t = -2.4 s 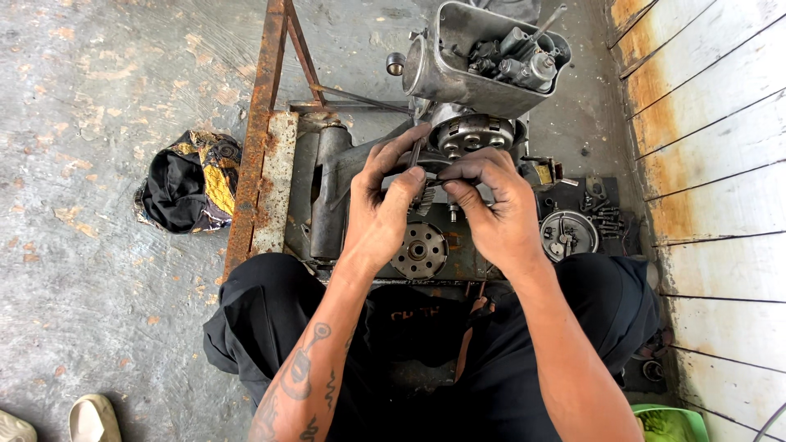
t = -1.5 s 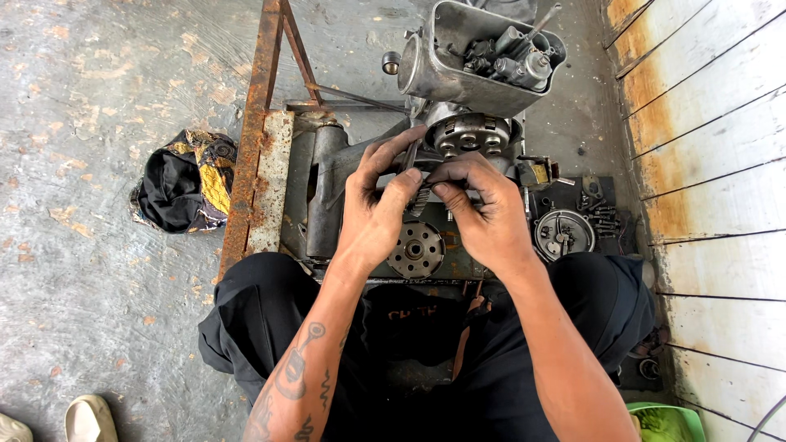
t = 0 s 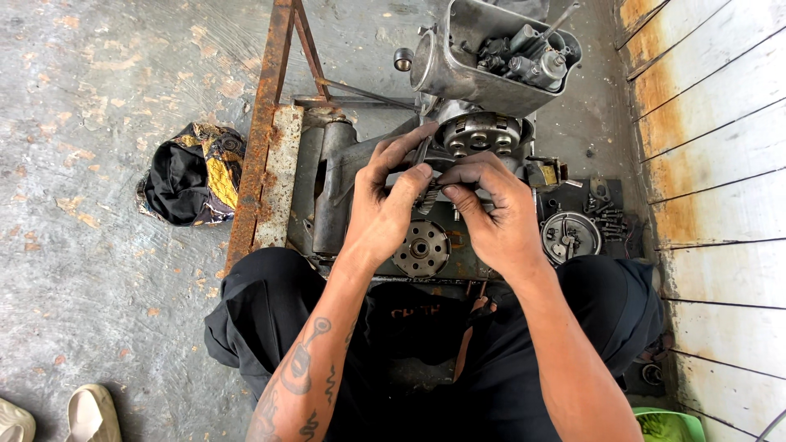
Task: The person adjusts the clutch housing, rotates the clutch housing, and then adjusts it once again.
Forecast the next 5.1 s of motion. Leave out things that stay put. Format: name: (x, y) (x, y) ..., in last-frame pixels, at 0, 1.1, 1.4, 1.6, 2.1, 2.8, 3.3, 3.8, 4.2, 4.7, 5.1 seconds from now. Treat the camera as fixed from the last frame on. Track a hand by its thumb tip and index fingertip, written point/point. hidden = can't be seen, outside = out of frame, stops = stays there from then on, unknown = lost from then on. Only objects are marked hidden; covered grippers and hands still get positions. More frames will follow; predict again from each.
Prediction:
left hand: (423, 168)/(430, 125) (424, 167)/(431, 122) (427, 169)/(433, 126) (420, 164)/(428, 122) (418, 159)/(423, 122) (419, 160)/(424, 124) (415, 159)/(416, 112) (433, 153)/(429, 104) (404, 150)/(419, 107) (419, 161)/(428, 112) (425, 163)/(431, 117)
right hand: (446, 181)/(440, 178) (449, 183)/(442, 179) (442, 186)/(439, 183) (456, 178)/(450, 175) (438, 184)/(433, 180) (436, 185)/(431, 184) (459, 176)/(447, 167) (457, 184)/(454, 177) (469, 181)/(463, 168) (456, 178)/(454, 172) (446, 179)/(443, 176)

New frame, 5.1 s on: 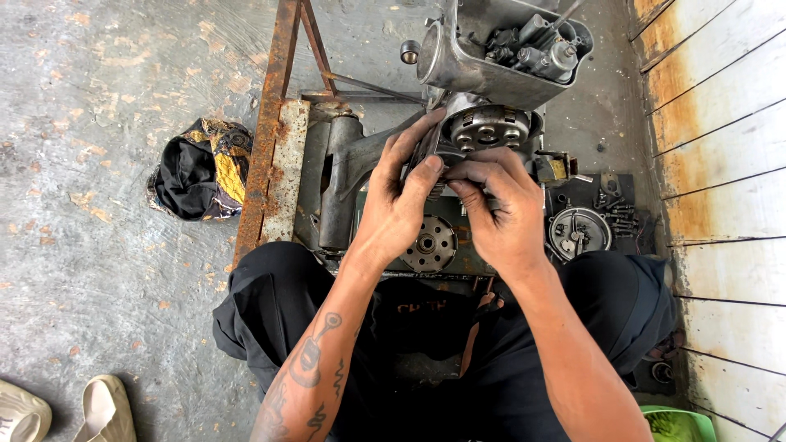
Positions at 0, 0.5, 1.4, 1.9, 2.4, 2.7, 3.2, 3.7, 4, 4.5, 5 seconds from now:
left hand: (430, 157)/(437, 110) (429, 157)/(437, 112) (430, 159)/(438, 113) (431, 157)/(437, 111) (437, 162)/(436, 114) (433, 160)/(435, 110) (439, 170)/(437, 114) stops
right hand: (452, 173)/(449, 170) (452, 174)/(450, 170) (451, 179)/(449, 174) (462, 174)/(455, 168) (466, 171)/(456, 167) (491, 160)/(482, 159) (470, 169)/(459, 165) (469, 171)/(460, 168) (468, 173)/(460, 170) (470, 173)/(461, 170) (464, 176)/(459, 173)

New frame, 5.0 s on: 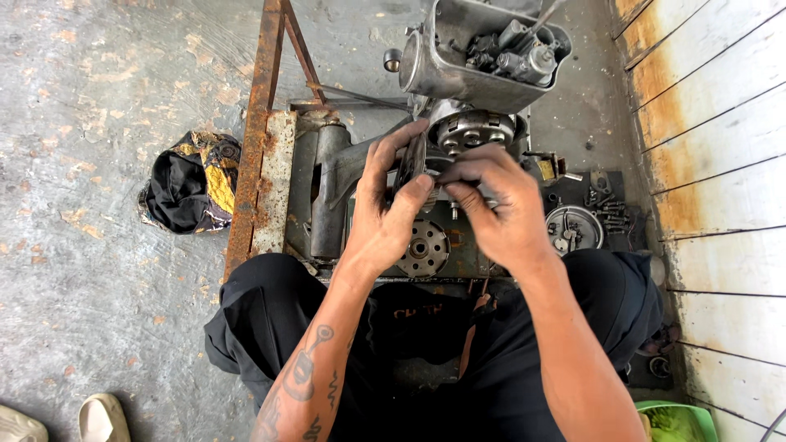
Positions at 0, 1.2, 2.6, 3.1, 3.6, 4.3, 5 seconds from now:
left hand: (421, 175)/(420, 119) (439, 181)/(421, 114) (405, 152)/(410, 110) (405, 154)/(408, 111) stops
right hand: (448, 180)/(443, 178) (439, 201)/(427, 196) (435, 182)/(428, 182) (451, 176)/(444, 173) (437, 183)/(432, 179) stops

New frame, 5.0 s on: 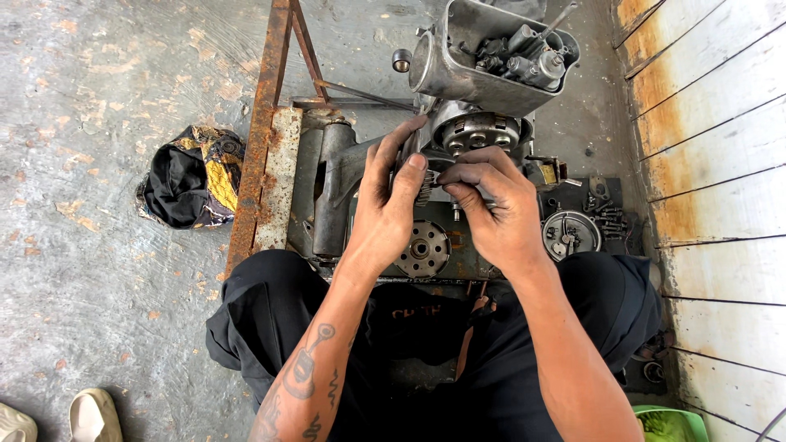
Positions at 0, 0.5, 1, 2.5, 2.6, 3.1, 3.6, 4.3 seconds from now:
left hand: (415, 158)/(419, 119) (418, 161)/(425, 122) (418, 162)/(423, 118) (426, 163)/(434, 117) (425, 165)/(432, 120) (423, 164)/(433, 118) (423, 165)/(431, 117) (427, 170)/(436, 116)
right hand: (448, 178)/(442, 176) (446, 181)/(440, 181) (454, 178)/(447, 181) (450, 181)/(442, 178) (452, 183)/(446, 179) (448, 181)/(443, 179) (449, 181)/(444, 180) (464, 173)/(459, 171)

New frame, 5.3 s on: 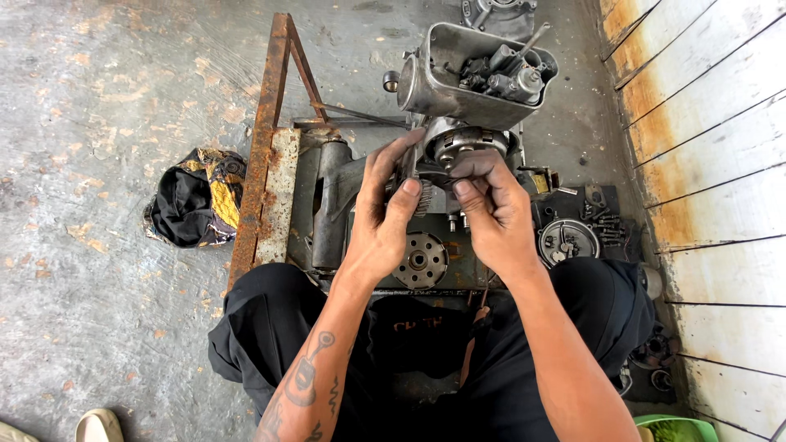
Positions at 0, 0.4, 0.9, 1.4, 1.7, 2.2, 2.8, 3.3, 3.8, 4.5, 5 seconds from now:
metal clutch plate with gear: (415, 185) (404, 182) (398, 182) (411, 185) (412, 185) (411, 185) (411, 185) (412, 186) (408, 186) (415, 188) (416, 189)
left hand: (412, 180)/(421, 131) (399, 168)/(396, 117) (390, 164)/(388, 111) (414, 181)/(419, 130) (417, 186)/(423, 132) (415, 183)/(422, 130) (417, 185)/(425, 134) (419, 186)/(426, 134) (410, 186)/(418, 133) (422, 194)/(431, 139) (420, 194)/(432, 139)
right hand: (456, 182)/(448, 177) (422, 219)/(415, 219) (411, 222)/(407, 219) (441, 189)/(438, 181) (434, 194)/(431, 190) (439, 193)/(431, 190) (436, 195)/(431, 191) (433, 198)/(430, 194) (449, 184)/(443, 181) (442, 194)/(435, 191) (440, 197)/(435, 193)

